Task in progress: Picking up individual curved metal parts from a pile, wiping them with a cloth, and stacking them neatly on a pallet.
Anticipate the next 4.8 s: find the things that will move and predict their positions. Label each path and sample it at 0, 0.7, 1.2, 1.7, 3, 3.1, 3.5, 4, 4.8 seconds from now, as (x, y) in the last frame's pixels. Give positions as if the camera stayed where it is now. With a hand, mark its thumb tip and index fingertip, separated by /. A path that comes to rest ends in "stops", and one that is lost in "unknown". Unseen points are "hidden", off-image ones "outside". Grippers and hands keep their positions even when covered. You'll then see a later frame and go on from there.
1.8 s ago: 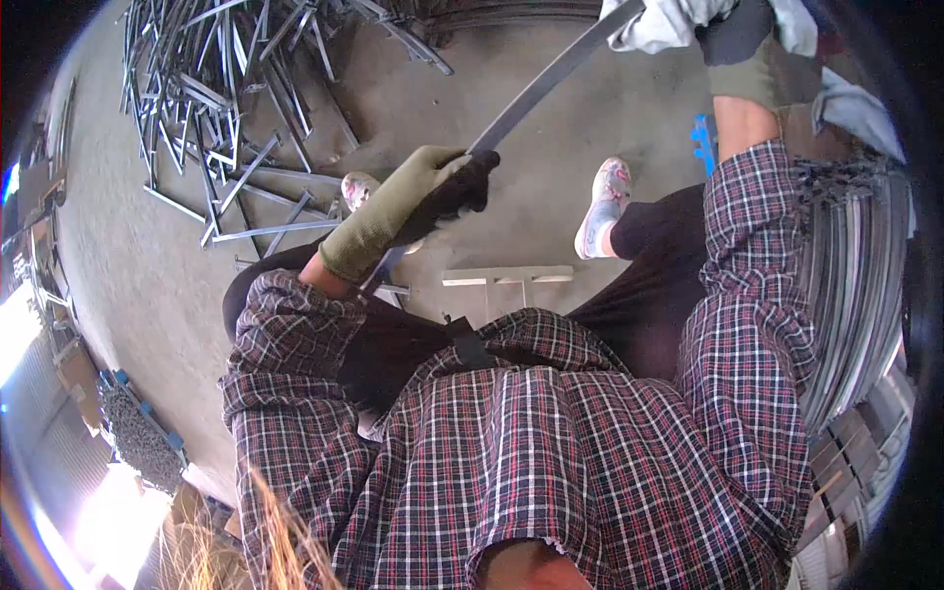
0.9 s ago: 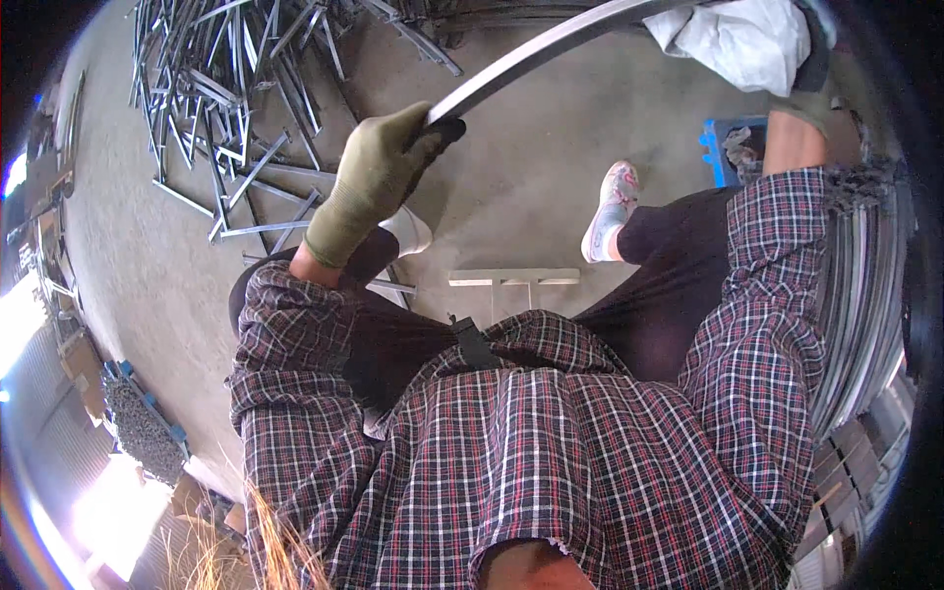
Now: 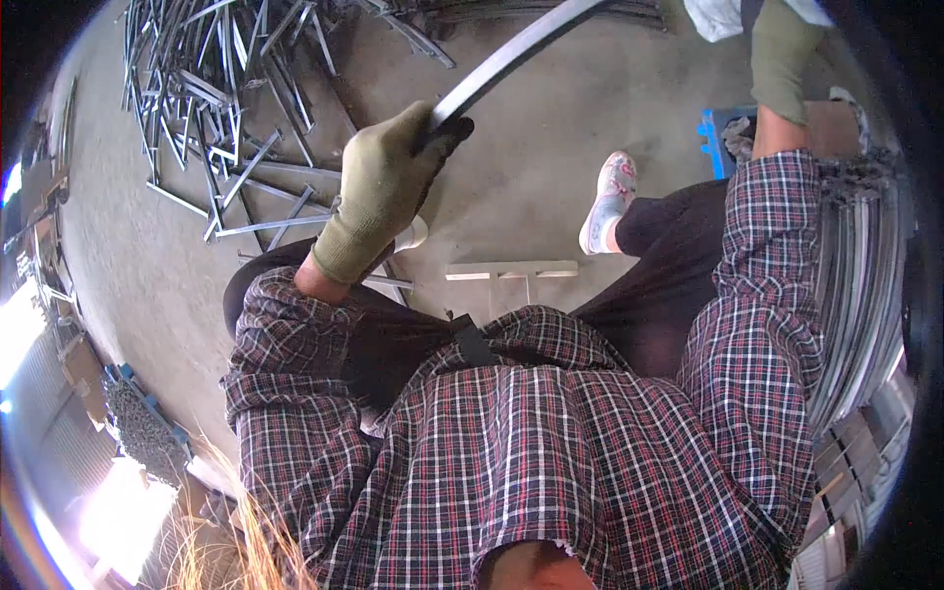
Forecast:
curved metal bar: (524, 41) (486, 30) (430, 70) (455, 97) (444, 57) (444, 55) (434, 41) (419, 41) (429, 39)
white cloth: hidden hidden (491, 55) (539, 65) (506, 44) (500, 31) (533, 21) (480, 29) (509, 17)
left hand: (464, 130)/(433, 141) (409, 94)/(378, 95) (408, 86)/(400, 63) (440, 132)/(436, 112) (439, 104)/(443, 104) (445, 99)/(451, 103) (435, 88)/(434, 97) (424, 80)/(435, 79) (428, 84)/(434, 87)

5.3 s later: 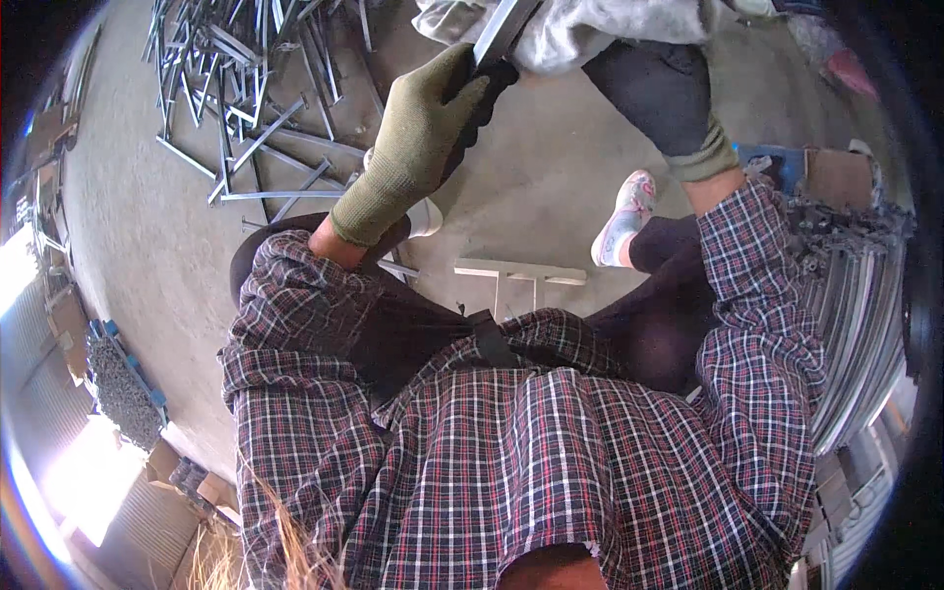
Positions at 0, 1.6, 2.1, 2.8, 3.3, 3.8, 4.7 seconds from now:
curved metal bar: (503, 29) (562, 34) (573, 41) (585, 29) (575, 11) (592, 37) (628, 38)
white cloth: (583, 25) (647, 18) (674, 14) (767, 31) (757, 11) (782, 34) (762, 31)
left hand: (490, 80)/(493, 81) (498, 91)/(479, 77) (491, 110)/(465, 100) (444, 98)/(428, 86) (445, 84)/(429, 69) (444, 103)/(429, 83) (461, 104)/(446, 98)
right hand: (675, 33)/outside (673, 13)/outside (683, 5)/outside unknown

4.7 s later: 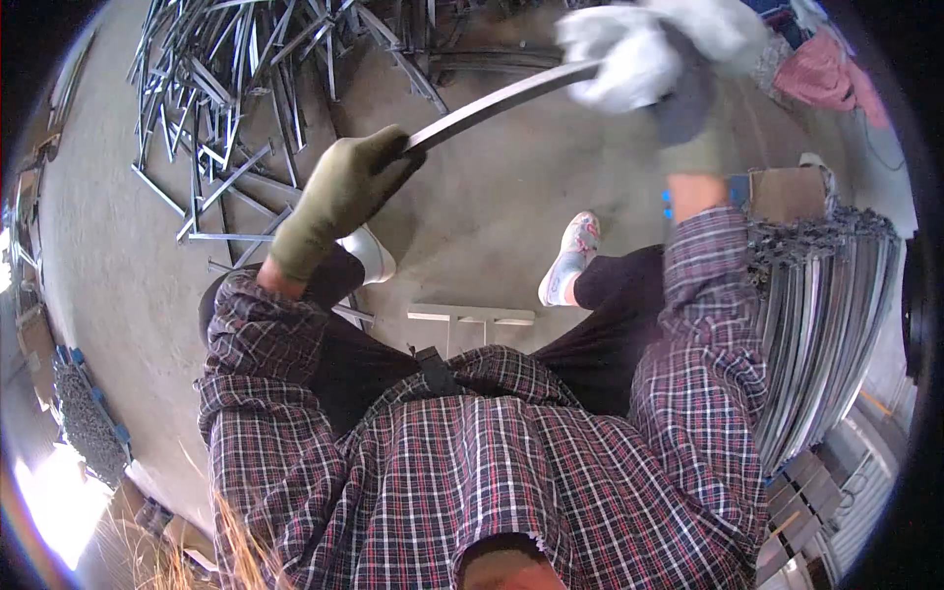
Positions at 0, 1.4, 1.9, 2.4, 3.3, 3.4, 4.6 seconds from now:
curved metal bar: (516, 93) (419, 120) (413, 123) (404, 138) (409, 145) (413, 145) (422, 83)
white cloth: (646, 53) (487, 84) (485, 87) (464, 96) (456, 87) (461, 88) (691, 52)
left hand: (376, 176)/(364, 171) (393, 144)/(389, 126) (388, 150)/(376, 139) (405, 156)/(399, 133) (401, 172)/(397, 162) (407, 170)/(403, 159) (377, 134)/(379, 124)
right hand: (589, 44)/(574, 40) (539, 67)/(507, 55) (534, 69)/(518, 39) (490, 92)/(480, 62) (468, 87)/(466, 96) (484, 84)/(481, 91) (703, 10)/(692, 3)

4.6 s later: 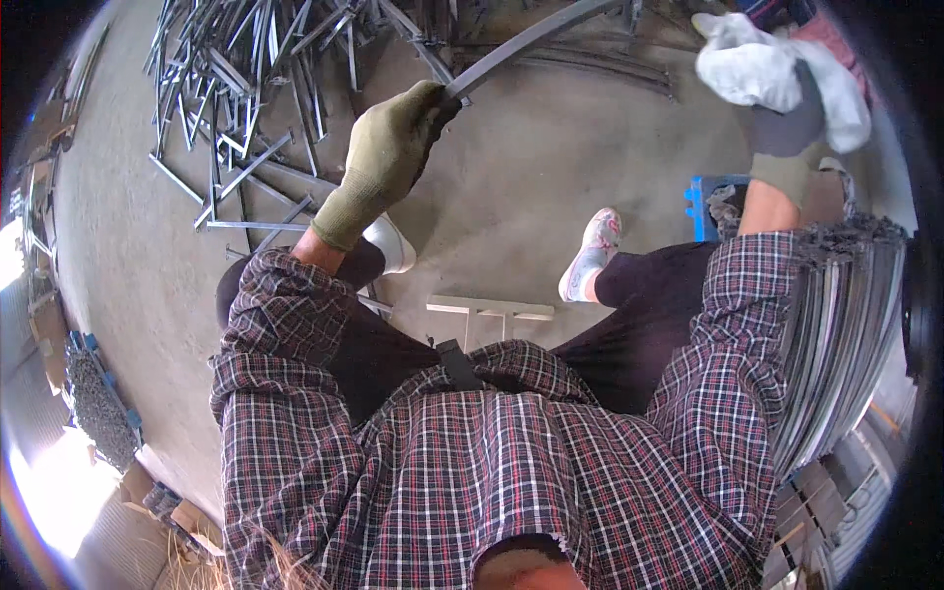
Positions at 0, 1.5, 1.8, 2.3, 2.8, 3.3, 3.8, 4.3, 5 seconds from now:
curved metal bar: (494, 60) (505, 82) (505, 81) (503, 83) (505, 80) (494, 83) (514, 72) (486, 26) (528, 63)
white cloth: (767, 74) (688, 48) (686, 46) (680, 48) (676, 43) (678, 32) (741, 24) (528, 103) (595, 38)
left hand: (443, 107)/(445, 97) (458, 126)/(457, 118) (458, 128)/(456, 121) (459, 129)/(457, 120) (458, 124)/(458, 115) (450, 124)/(447, 120) (464, 114)/(466, 117) (463, 97)/(477, 104) (525, 92)/(521, 75)
right hand: (782, 34)/(772, 25) (670, 14)/(670, 5) (673, 18)/(674, 7) (670, 21)/(674, 9) (666, 24)/(677, 6) (669, 32)/(670, 26) (695, 42)/(703, 17) (648, 81)/(631, 62) (524, 17)/(524, 30)

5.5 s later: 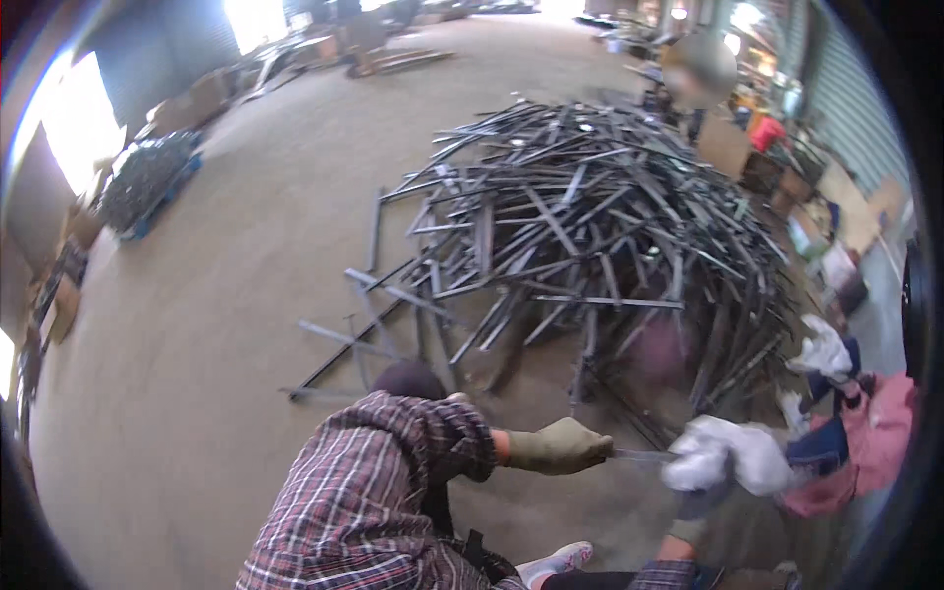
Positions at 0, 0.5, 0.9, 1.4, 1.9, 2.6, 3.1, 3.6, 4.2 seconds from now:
curved metal bar: (637, 456) (656, 425) (769, 564) hidden hidden hidden hidden hidden hidden
white cloth: (726, 454) (719, 489) (569, 488) (582, 523) (563, 513) (552, 505) (505, 519) (500, 543) (505, 545)
curved metal bar: (605, 302) (605, 302) (605, 302) (605, 302) (605, 302) (605, 302) (605, 302) (605, 302) (630, 310)
left hand: (593, 461)/(603, 449) (613, 411)/(621, 399) (735, 520)/(750, 516) outside (780, 536)/(780, 534) (740, 503)/(736, 507) (536, 436)/(535, 429) (567, 420)/(564, 424) (617, 334)/(617, 302)
right hand: (683, 458)/(699, 453) (686, 484)/(693, 470) (573, 490)/(582, 475) (591, 476)/(600, 468) (578, 496)/(577, 484) (562, 487)/(569, 469) (536, 539)/(541, 527) (530, 561)/(537, 536) (530, 562)/(539, 531)

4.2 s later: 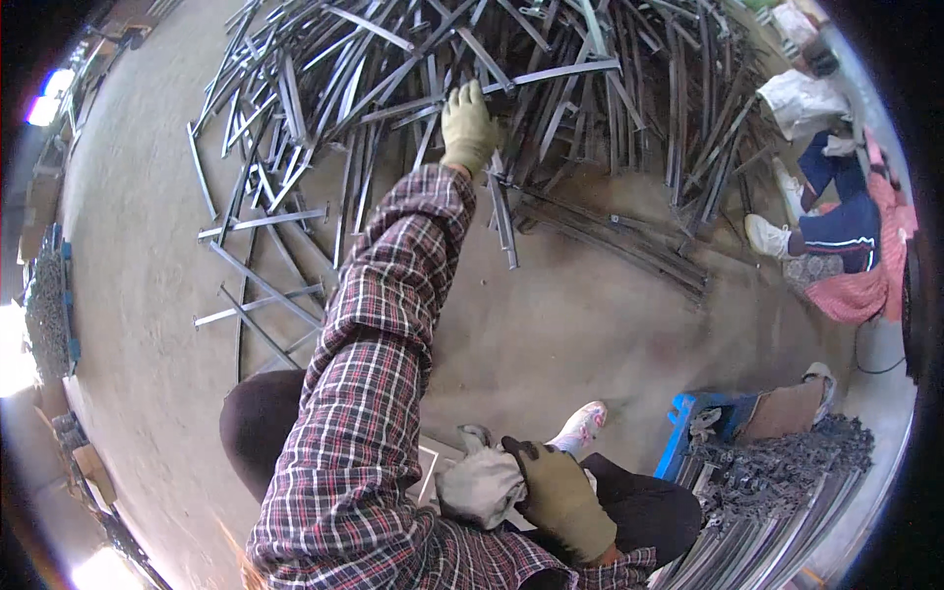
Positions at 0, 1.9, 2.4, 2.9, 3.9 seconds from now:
white cloth: (481, 481) (707, 359) (744, 327) (652, 302) (653, 344)
curved metal bar: (490, 88) (711, 432) (698, 576) (649, 535) (652, 571)
left hand: (496, 117)/(473, 80) (639, 305)/(629, 275) (606, 344)/(595, 318) (570, 350)/(580, 324) (579, 360)/(584, 338)
right hand: (517, 485)/(510, 445) (679, 374)/(685, 337) (763, 314)/(753, 297) (689, 302)/(668, 274) (664, 342)/(677, 307)

